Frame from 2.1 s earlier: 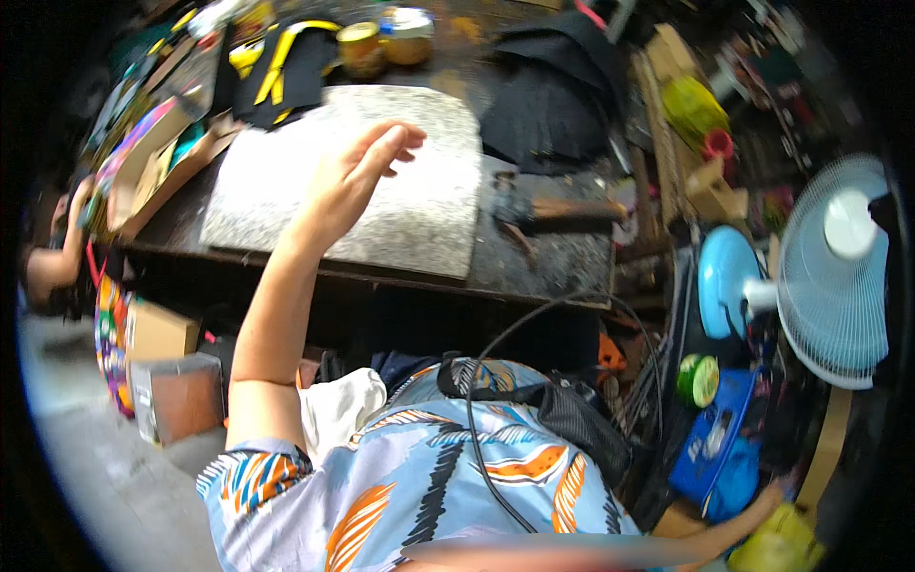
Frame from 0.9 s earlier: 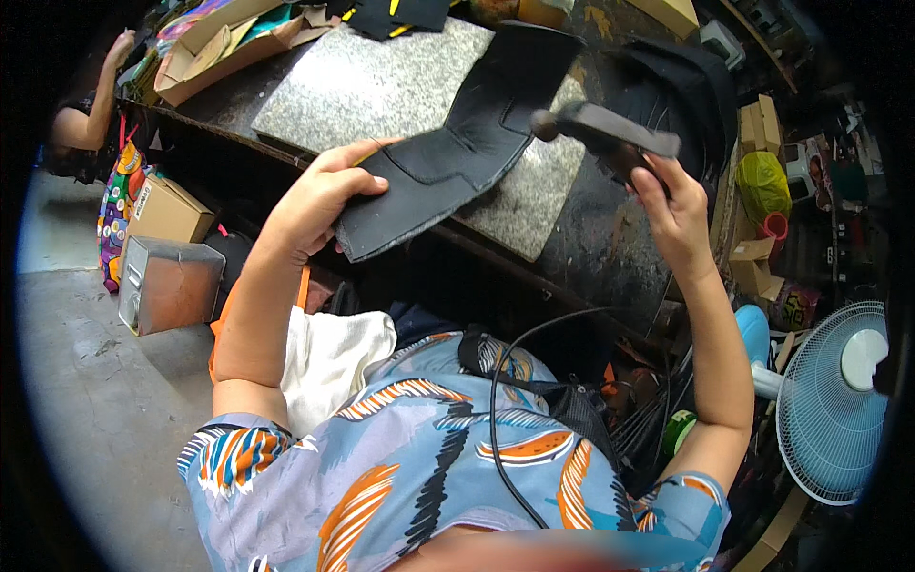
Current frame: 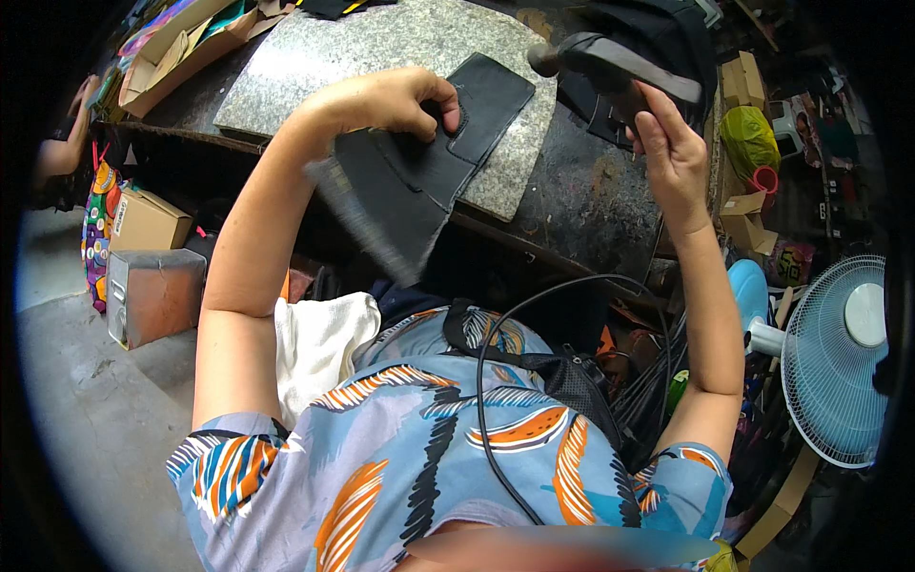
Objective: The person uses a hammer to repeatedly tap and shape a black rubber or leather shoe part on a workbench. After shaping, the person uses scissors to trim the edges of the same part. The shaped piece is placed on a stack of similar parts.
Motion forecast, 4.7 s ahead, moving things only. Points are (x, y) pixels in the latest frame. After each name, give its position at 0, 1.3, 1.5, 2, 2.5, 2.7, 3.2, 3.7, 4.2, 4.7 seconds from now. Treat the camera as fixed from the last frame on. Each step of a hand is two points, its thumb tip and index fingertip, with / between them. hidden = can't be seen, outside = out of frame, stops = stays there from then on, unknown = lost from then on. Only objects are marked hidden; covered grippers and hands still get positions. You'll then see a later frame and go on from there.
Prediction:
claw hammer: (618, 77) (575, 102) (565, 123) (574, 142) (595, 192) (585, 187) (584, 191) (587, 191) (586, 189) (596, 167)
black shoe upper with yellow stripe: (426, 169) (488, 104) (492, 95) (496, 74) outside outside (630, 3) (660, 14) stops
black shoe upper with yellow stripe: hidden hidden hidden hidden outside outside outside outside outside (456, 146)
left hand: (427, 138)/(447, 127) (485, 69)/(506, 57) (493, 57)/(514, 43) (471, 40)/(490, 23) outside unknown
right hand: (613, 121)/(605, 89) (608, 129)/(602, 96) (590, 140)/(584, 112) (598, 163)/(592, 138) (614, 205)/(612, 174) (608, 212)/(602, 177) (609, 212)/(603, 178) (612, 214)/(606, 177) (613, 213)/(606, 177) (621, 185)/(636, 116)

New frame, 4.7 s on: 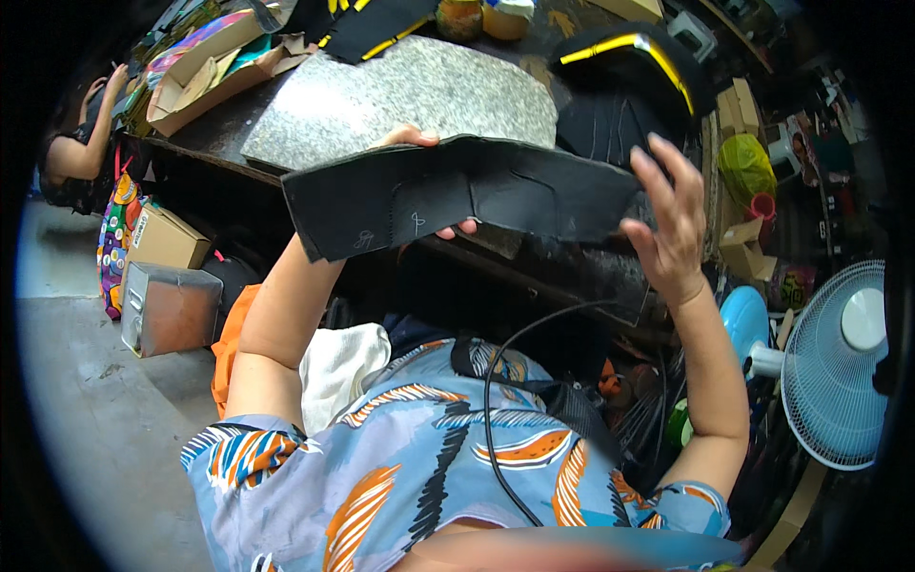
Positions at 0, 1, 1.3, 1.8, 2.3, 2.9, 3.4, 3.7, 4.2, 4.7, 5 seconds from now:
claw hammer: (593, 207) (611, 154) (571, 144) (582, 124) (570, 124) (585, 124) (547, 185) (543, 215) (595, 210) stops
black shoe upper with yellow stripe: (465, 189) (484, 165) (487, 160) (440, 182) (439, 183) (473, 158) (498, 144) (502, 125) (539, 110) (634, 59) (681, 90)
left hand: (422, 129)/(481, 166) (473, 150)/(472, 123) (476, 152)/(470, 134) (454, 167)/(455, 158) (448, 172)/(446, 161) (488, 125)/(490, 100) (498, 95)/(479, 90) (488, 102)/(481, 81) (533, 72)/(531, 51) (677, 98)/(686, 60) (661, 68)/(665, 23)
right hand: (611, 222)/(624, 157) (623, 197)/(624, 174) (593, 168)/(593, 142) (591, 162)/(591, 134) (593, 143)/(594, 126) (581, 169)/(577, 138) (569, 206)/(568, 181) (574, 227)/(570, 203) (617, 233)/(614, 197) stops

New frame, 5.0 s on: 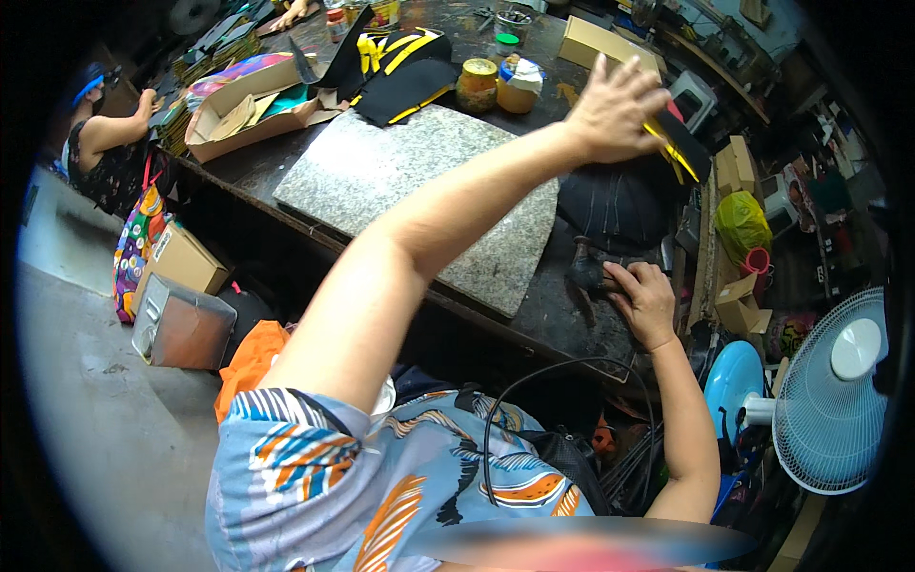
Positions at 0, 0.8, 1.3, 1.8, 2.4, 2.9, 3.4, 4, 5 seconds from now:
claw hammer: (593, 275) (594, 273) (585, 261) (644, 228) (586, 216) (579, 214) (568, 227) (543, 262) (585, 286)
black shoe upper with yellow stripe: (402, 89) (396, 73) (400, 196) (459, 262) (445, 273) (450, 276) (506, 218) (503, 174) (646, 119)
left hand: (654, 139)/(658, 95) (389, 30)/(371, 25) (419, 141)/(415, 140) (464, 226)/(506, 183) (448, 244)/(499, 219) (456, 244)/(504, 217) (501, 181)/(532, 146) (491, 159)/(488, 102) (672, 154)/(681, 108)
right hand: (613, 295)/(609, 263) (616, 293)/(609, 263) (606, 284)/(606, 257) (652, 261)/(651, 243) (596, 238)/(594, 218) (596, 232)/(597, 210) (584, 252)/(582, 227) (567, 277)/(563, 255) (605, 300)/(600, 268)

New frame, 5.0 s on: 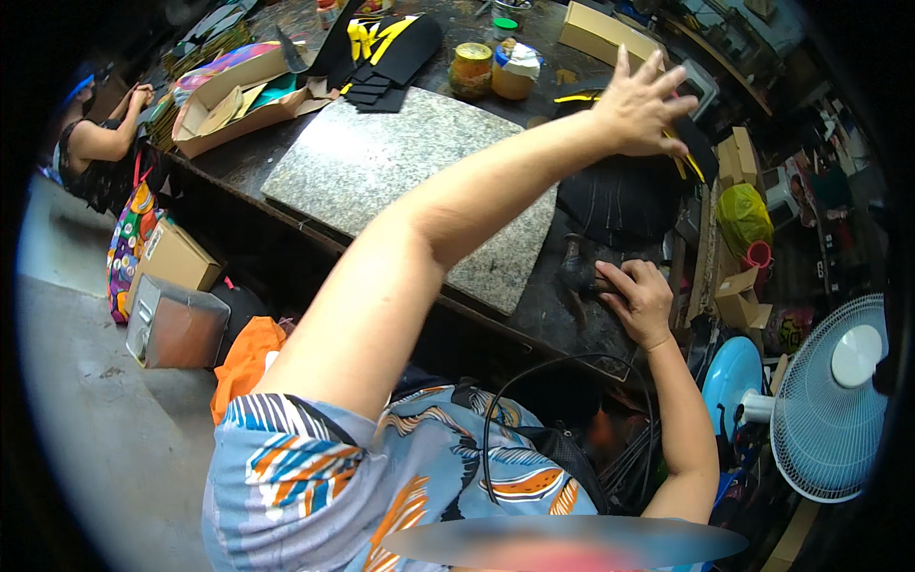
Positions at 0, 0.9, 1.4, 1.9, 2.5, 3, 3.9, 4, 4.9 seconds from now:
claw hammer: (585, 280) (589, 277) (587, 273) (625, 205) (542, 216) (544, 231) (580, 210) (593, 196) (550, 226)
black shoe upper with yellow stripe: (335, 43) (334, 43) (460, 172) (467, 224) (488, 201) (476, 241) (468, 230) (477, 222) (499, 199)
left hand: (677, 146)/(687, 99) (330, 53)/(317, 43) (432, 153)/(430, 156) (473, 164)/(474, 164) (475, 199)/(475, 159) (458, 221)/(491, 190) (450, 208)/(479, 178) (463, 202)/(492, 168) (492, 165)/(500, 143)
right hand: (605, 295)/(600, 263) (607, 295)/(603, 262) (606, 292)/(601, 260) (630, 237)/(619, 211) (564, 239)/(560, 218) (564, 247)/(564, 225) (599, 231)/(602, 207) (594, 229)/(594, 205) (570, 247)/(571, 224)

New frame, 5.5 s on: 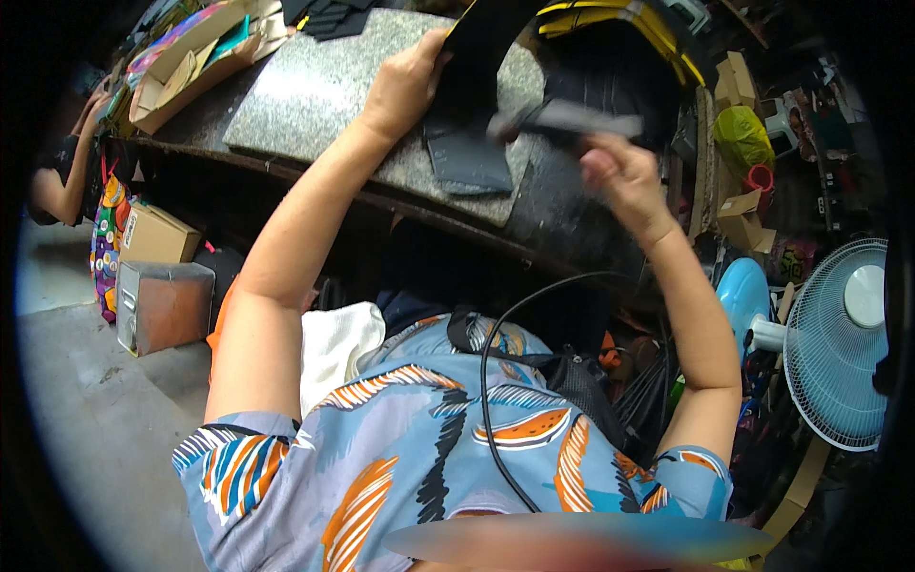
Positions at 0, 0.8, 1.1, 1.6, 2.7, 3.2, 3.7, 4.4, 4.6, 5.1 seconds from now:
claw hammer: (566, 123) (566, 190) (570, 187) (575, 191) (575, 189) (574, 192) (586, 175) (596, 114) (615, 98) (540, 117)
black shoe upper with yellow stripe: (469, 83) (641, 14) (635, 1) (671, 41) stops
black shoe upper with yellow stripe: hidden hidden hidden outside (489, 70) (476, 136) (509, 178) (470, 158) (433, 162) (426, 162)
left hand: (443, 58)/(446, 36) (683, 67)/(693, 43) (669, 60)/(679, 33) outside outside (547, 19)/(561, 20) (507, 135)/(516, 87) (488, 107)/(502, 62) (448, 115)/(474, 87) (444, 125)/(477, 100)
right hand: (570, 172)/(561, 150) (594, 207)/(587, 172) (597, 206)/(588, 171) (599, 207)/(592, 172) (600, 201)/(591, 167) (600, 202)/(591, 167) (598, 193)/(591, 159) (613, 135)/(612, 117) (605, 136)/(594, 117) (574, 124)/(571, 102)

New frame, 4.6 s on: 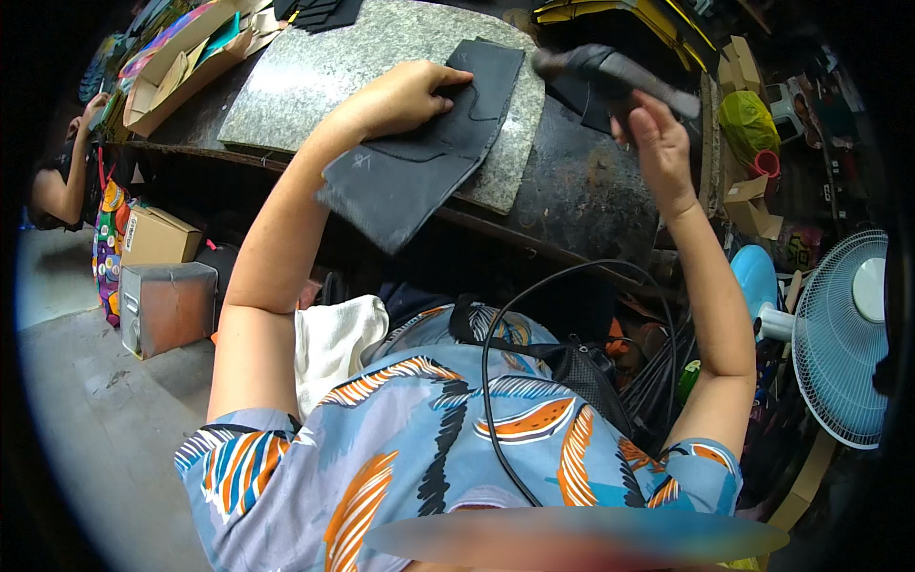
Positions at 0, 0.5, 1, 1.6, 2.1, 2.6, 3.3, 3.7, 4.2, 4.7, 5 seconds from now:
claw hammer: (618, 80) (540, 101) (557, 62) (537, 105) (552, 106) (544, 136) (564, 172) (574, 173) stops
black shoe upper with yellow stripe: (432, 150) (424, 150) (427, 149) (471, 111) (482, 96) (483, 58) outside outside outside stops
left hand: (445, 101)/(471, 72) (441, 112)/(475, 85) (439, 110)/(476, 84) (475, 70)/(505, 42) (470, 46)/(502, 11) (466, 29)/outside (687, 11)/outside (684, 36)/(690, 2) outside outside (234, 24)/(243, 14)
right hand: (608, 120)/(596, 100) (575, 108)/(572, 85) (580, 74)/(582, 59) (569, 113)/(563, 99) (577, 123)/(572, 105) (561, 161)/(558, 140) (588, 192)/(586, 158) stops

